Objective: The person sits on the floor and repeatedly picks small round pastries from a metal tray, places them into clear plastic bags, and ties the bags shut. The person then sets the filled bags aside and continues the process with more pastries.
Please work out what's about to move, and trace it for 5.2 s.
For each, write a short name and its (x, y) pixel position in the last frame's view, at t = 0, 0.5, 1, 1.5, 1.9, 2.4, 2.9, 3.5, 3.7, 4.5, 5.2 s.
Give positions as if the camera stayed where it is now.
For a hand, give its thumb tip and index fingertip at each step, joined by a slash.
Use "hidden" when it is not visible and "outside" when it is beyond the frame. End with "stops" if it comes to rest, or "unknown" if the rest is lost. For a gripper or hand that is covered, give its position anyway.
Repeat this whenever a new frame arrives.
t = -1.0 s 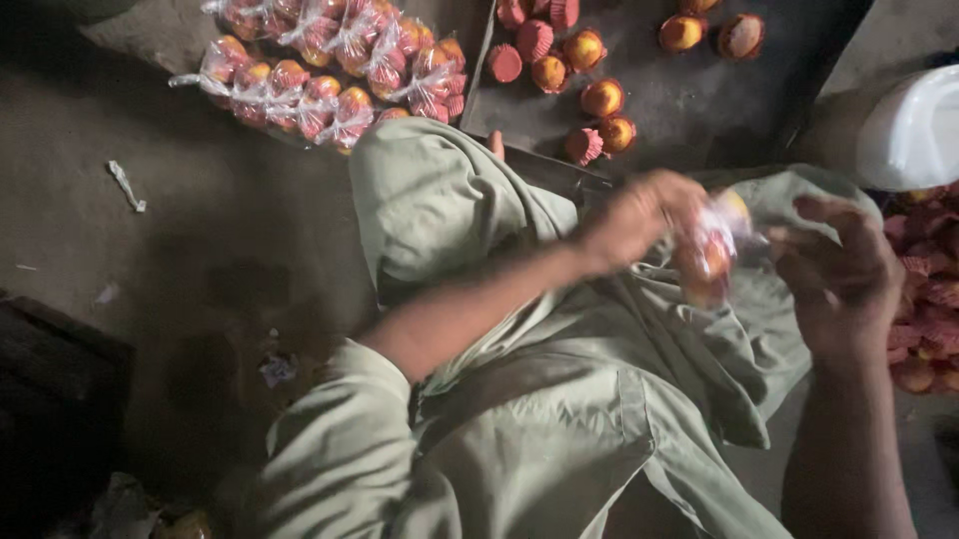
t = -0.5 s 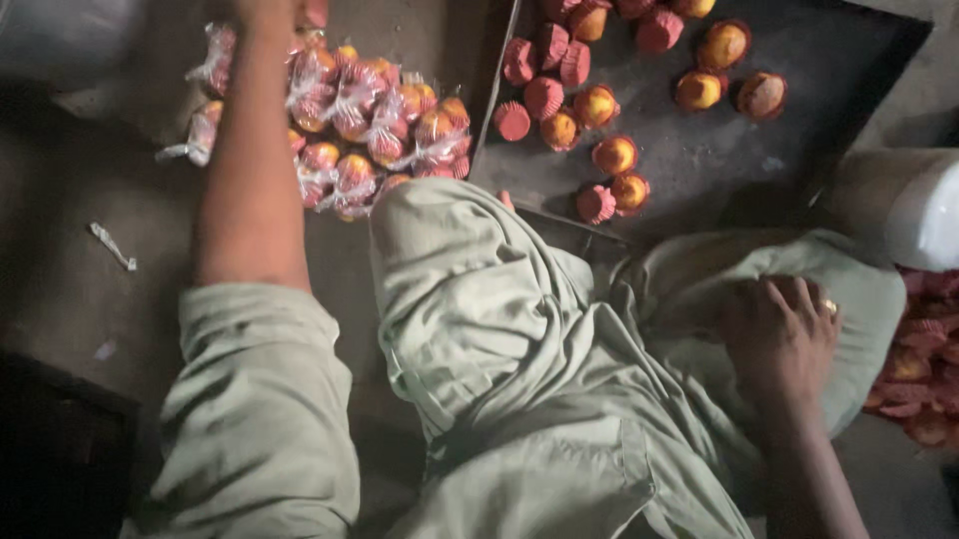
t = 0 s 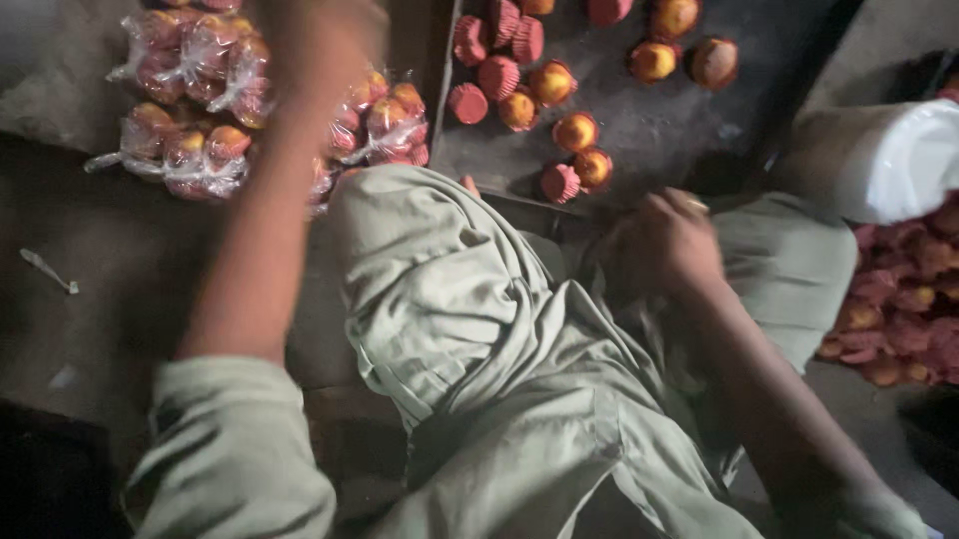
clear plastic bag: hidden (587, 219) (606, 206) (673, 197) (670, 188) (624, 178) (609, 199) (624, 193) outside outside (616, 115)
golden pastry in red liner: (518, 109) (518, 109) (518, 109) (518, 109) (518, 109) (518, 109) (518, 109) (518, 109) (518, 109) (555, 98) (637, 200)
golden pastry in red liner: (553, 81) (553, 81) (553, 81) (553, 81) (553, 81) (553, 81) (553, 81) (553, 81) (553, 81) (578, 88) (662, 173)
right hand: (633, 230)/(647, 218) (601, 221)/(607, 207) (606, 222)/(600, 206) (736, 186)/(744, 189) (765, 200)/(782, 205) (711, 204)/(737, 188) (659, 237)/(674, 221) (623, 239)/(621, 188) (593, 158)/(588, 108) (539, 108)/(574, 69) (617, 226)/(680, 152)

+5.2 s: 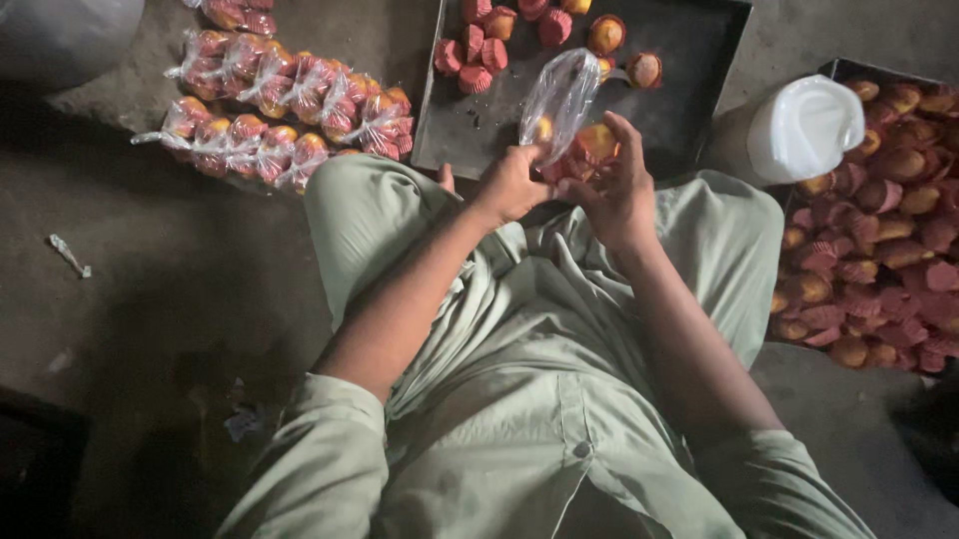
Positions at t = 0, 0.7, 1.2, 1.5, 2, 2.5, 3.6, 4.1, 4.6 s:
clear plastic bag: (557, 102) (573, 177) (589, 227) (619, 145) (465, 52) (442, 43) (602, 134) (677, 241) (691, 273)
golden pastry in red liner: (577, 165) (573, 203) hidden hidden hidden hidden hidden hidden hidden
left hand: (574, 186)/(566, 162) (558, 194)/(580, 179) (596, 191)/(622, 167) (579, 165)/(613, 148) (439, 58)/(445, 22) (400, 49)/(402, 4) (575, 151)/(609, 120) (783, 320)/(789, 312) (773, 366)/(786, 365)
right hand: (564, 191)/(607, 124) (573, 220)/(563, 177) (576, 203)/(573, 177) (575, 186)/(565, 169) (549, 173)/(561, 140) (522, 154)/(515, 124) (595, 187)/(593, 172) (680, 301)/(672, 279) (677, 325)/(672, 298)

